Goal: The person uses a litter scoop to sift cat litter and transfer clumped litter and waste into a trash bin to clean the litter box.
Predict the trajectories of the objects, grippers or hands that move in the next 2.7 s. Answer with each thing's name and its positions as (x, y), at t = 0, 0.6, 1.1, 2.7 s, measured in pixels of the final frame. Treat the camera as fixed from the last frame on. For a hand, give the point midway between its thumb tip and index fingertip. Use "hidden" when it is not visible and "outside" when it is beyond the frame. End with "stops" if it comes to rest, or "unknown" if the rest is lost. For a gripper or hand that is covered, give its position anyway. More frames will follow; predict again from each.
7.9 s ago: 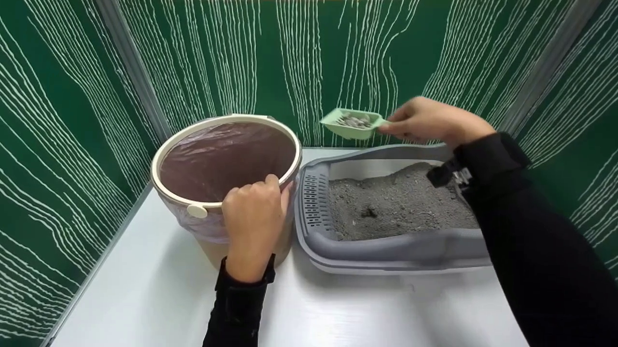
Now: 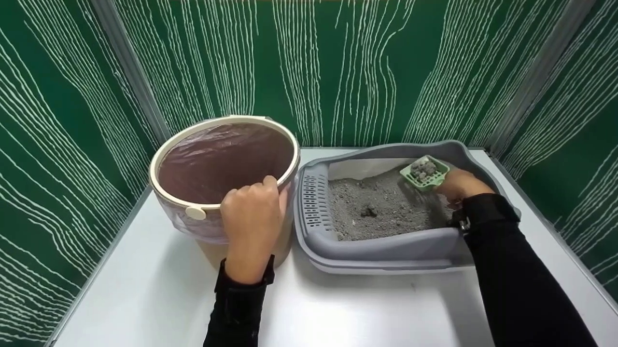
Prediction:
green slotted litter scoop: (426, 173) (396, 172) (393, 165) (282, 130)
right hand: (447, 190) (423, 185) (421, 177) (324, 132)

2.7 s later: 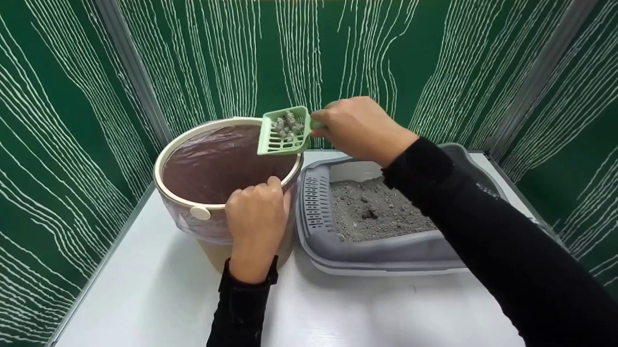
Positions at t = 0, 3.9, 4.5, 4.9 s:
green slotted litter scoop: (286, 131) hidden hidden (378, 173)

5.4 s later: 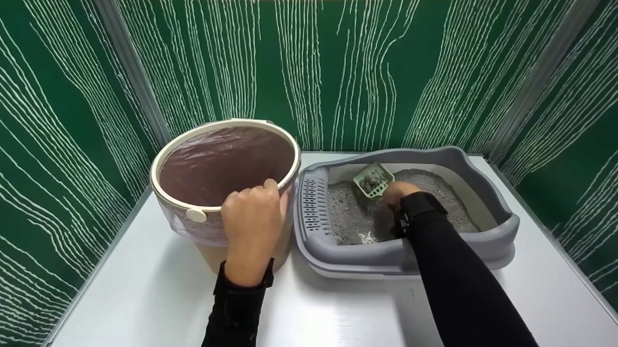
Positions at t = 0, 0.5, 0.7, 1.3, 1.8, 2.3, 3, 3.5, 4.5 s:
green slotted litter scoop: (373, 177) (370, 178) (369, 178) (370, 181) (365, 182) (369, 171) (291, 124) (259, 139) (452, 223)

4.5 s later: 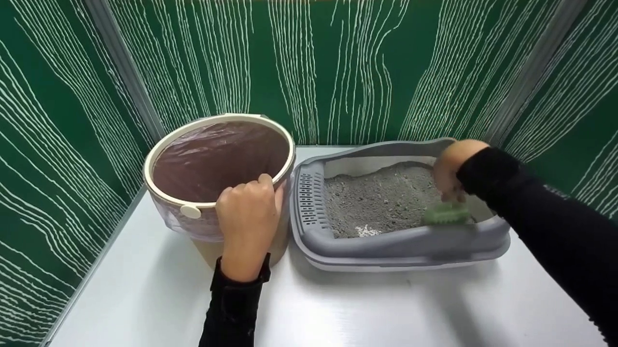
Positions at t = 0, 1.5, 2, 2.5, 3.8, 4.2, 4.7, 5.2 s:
green slotted litter scoop: (447, 214) hidden (417, 212) (412, 205) (409, 196) (408, 189) (408, 182) (412, 172)

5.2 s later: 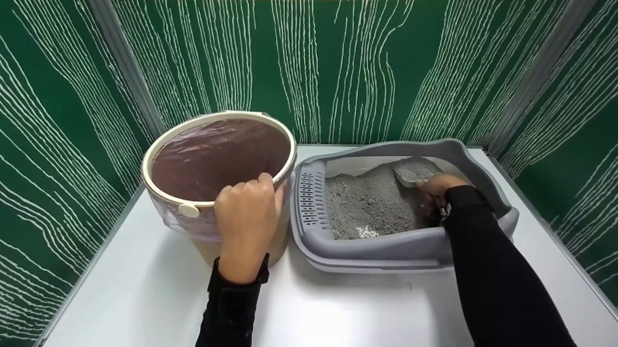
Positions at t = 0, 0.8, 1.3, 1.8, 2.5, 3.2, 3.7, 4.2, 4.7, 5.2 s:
green slotted litter scoop: (414, 173) (416, 171) (417, 169) (401, 166) (405, 166) (404, 167) (392, 169) (388, 157) (318, 107) (250, 127)

